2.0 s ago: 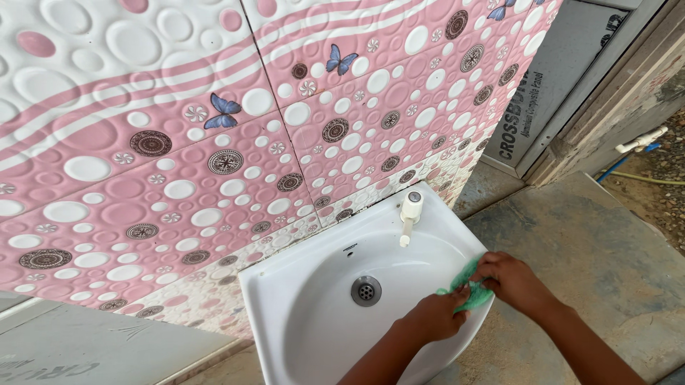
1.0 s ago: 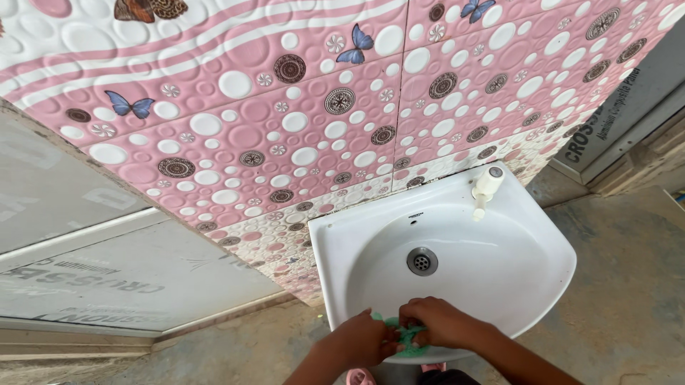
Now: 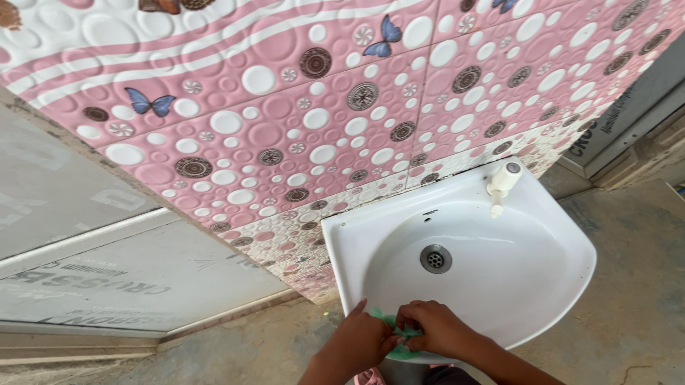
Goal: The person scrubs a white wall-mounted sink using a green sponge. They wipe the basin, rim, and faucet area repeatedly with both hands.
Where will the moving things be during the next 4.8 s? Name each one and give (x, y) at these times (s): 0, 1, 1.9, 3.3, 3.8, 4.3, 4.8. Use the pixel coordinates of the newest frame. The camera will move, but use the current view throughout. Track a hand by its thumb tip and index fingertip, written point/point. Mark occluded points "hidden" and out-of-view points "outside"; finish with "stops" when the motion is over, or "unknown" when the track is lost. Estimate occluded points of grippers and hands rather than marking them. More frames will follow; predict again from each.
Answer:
green scrubbing sponge: (398, 336) (341, 267) (340, 286) (338, 279) (333, 240) (336, 259) (337, 249)
left hand: (398, 341)/(380, 349) (336, 276)/(337, 273) (338, 301)/(340, 294) (336, 290)/(340, 280) (334, 248)/(335, 237) (333, 264)/(331, 248) (335, 253)/(333, 239)
right hand: (408, 350)/(405, 330) (349, 277)/(348, 269) (355, 297)/(351, 295) (357, 286)/(350, 284) (351, 245)/(344, 241) (348, 264)/(345, 260) (348, 251)/(345, 245)

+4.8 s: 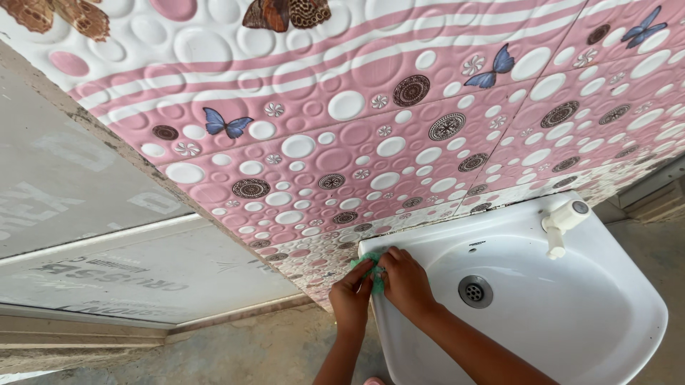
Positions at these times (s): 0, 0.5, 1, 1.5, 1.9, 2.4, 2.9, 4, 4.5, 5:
green scrubbing sponge: (374, 273) (371, 256) (378, 313) (372, 278) (372, 254) (384, 317) (405, 346) (422, 301) (468, 264) (454, 261)
left hand: (370, 277)/(369, 261) (369, 262)/(368, 246) (376, 319)/(373, 301) (371, 283)/(370, 267) (370, 259)/(369, 246) (382, 322)/(386, 312) (403, 363)/(406, 353) (430, 340)/(421, 313) (447, 287)/(462, 258) (437, 294)/(447, 263)
right hand: (385, 275)/(383, 269) (385, 264)/(381, 257) (392, 318)/(388, 312) (387, 281)/(382, 273) (387, 259)/(381, 251) (400, 324)/(395, 311) (419, 359)/(415, 347) (446, 318)/(425, 300) (483, 288)/(479, 257) (465, 289)/(463, 259)

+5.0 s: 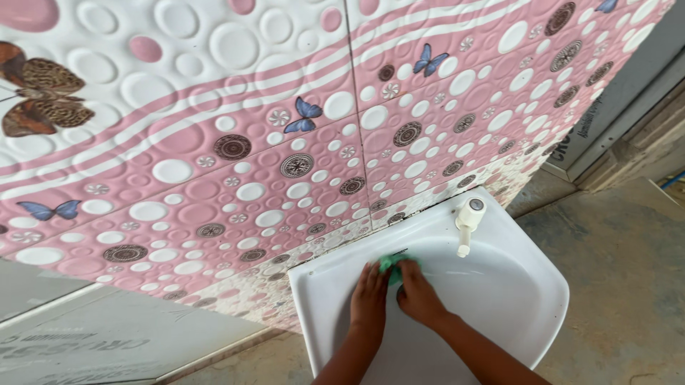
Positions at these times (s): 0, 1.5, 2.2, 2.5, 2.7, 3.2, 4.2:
green scrubbing sponge: (393, 267) (409, 259) (456, 259) (461, 266) (443, 270) (431, 335) (390, 310)
left hand: (382, 302)/(388, 270) (398, 288)/(408, 257) (445, 287)/(460, 260) (444, 288)/(460, 263) (428, 298)/(435, 271) (432, 353)/(426, 351) (386, 328)/(383, 329)
right hand: (405, 293)/(399, 265) (418, 284)/(417, 252) (464, 284)/(469, 258) (460, 288)/(471, 262) (446, 286)/(445, 267) (442, 340)/(429, 335) (407, 317)/(385, 308)

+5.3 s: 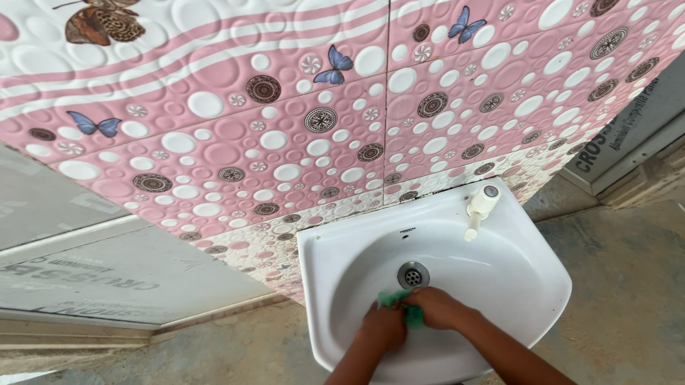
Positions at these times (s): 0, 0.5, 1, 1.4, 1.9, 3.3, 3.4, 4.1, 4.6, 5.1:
green scrubbing sponge: (404, 307) (410, 324) (432, 301) (383, 306) (416, 333) (362, 303) (365, 296) (376, 280) (360, 302) (403, 263)
left hand: (399, 322)/(402, 307) (402, 336)/(396, 337) (419, 321)/(420, 317) (376, 322)/(375, 314) (409, 340)/(400, 337) (352, 322)/(353, 304) (357, 316)/(358, 296) (358, 321)/(367, 289) (357, 342)/(350, 321) (399, 300)/(396, 274)
right hand: (427, 314)/(405, 305) (430, 329)/(402, 324) (452, 313)/(429, 303) (406, 319)/(380, 309) (430, 333)/(410, 331) (382, 333)/(349, 313) (383, 326)/(353, 298) (388, 309)/(374, 276) (380, 332)/(350, 311) (411, 290)/(397, 272)

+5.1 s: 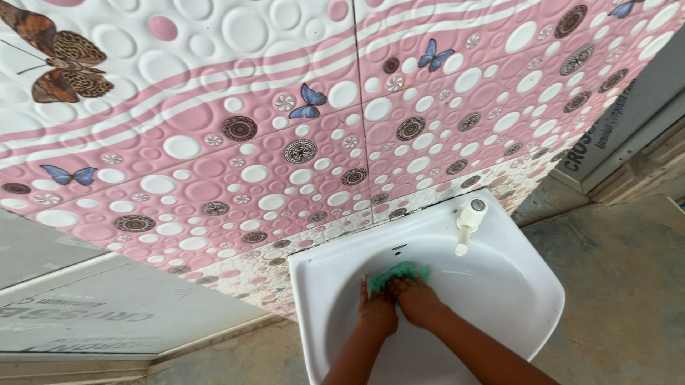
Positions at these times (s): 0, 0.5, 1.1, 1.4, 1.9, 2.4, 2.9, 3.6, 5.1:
green scrubbing sponge: (396, 276) (444, 301) (369, 335) (400, 336) (453, 319) (383, 338) (380, 326) (386, 336) (411, 323)
left hand: (393, 313)/(390, 287) (435, 338)/(436, 317) (356, 367)/(353, 373) (395, 359)/(392, 360) (457, 336)/(446, 342) (373, 359)/(368, 356) (363, 362)/(362, 358) (364, 367)/(369, 362) (401, 359)/(400, 351)
right hand: (405, 302)/(390, 285) (452, 327)/(444, 322) (394, 359)/(361, 350) (412, 356)/(399, 353) (469, 329)/(450, 329) (394, 354)/(379, 351) (400, 354)/(369, 342) (410, 353)/(378, 348) (422, 350)/(412, 349)

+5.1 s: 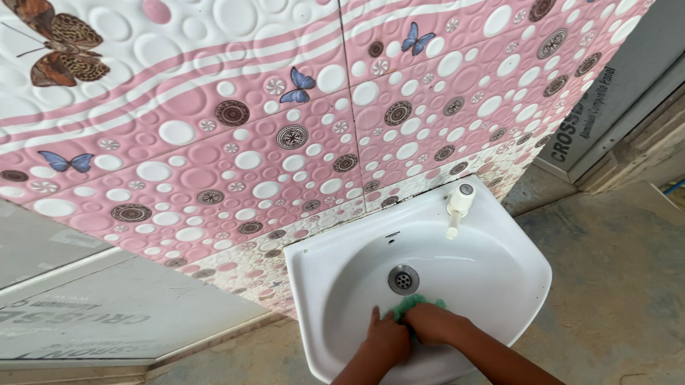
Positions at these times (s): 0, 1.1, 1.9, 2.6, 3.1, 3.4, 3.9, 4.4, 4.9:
green scrubbing sponge: (411, 308) (422, 276) (447, 309) (520, 258) (480, 200) (490, 212) (488, 187) (494, 206) (480, 204)
left hand: (401, 343)/(401, 336) (410, 318)/(416, 296) (431, 335)/(447, 335) (503, 314)/(509, 295) (478, 259)/(476, 229) (491, 276)/(486, 240) (486, 255)/(482, 222) (492, 267)/(484, 230) (487, 268)/(475, 228)
right hand: (422, 333)/(412, 332) (432, 293)/(415, 285) (453, 321)/(451, 326) (524, 292)/(504, 264) (479, 223)/(470, 208) (489, 236)/(479, 221) (485, 212)/(478, 201) (491, 225)/(488, 214) (479, 223)/(471, 212)

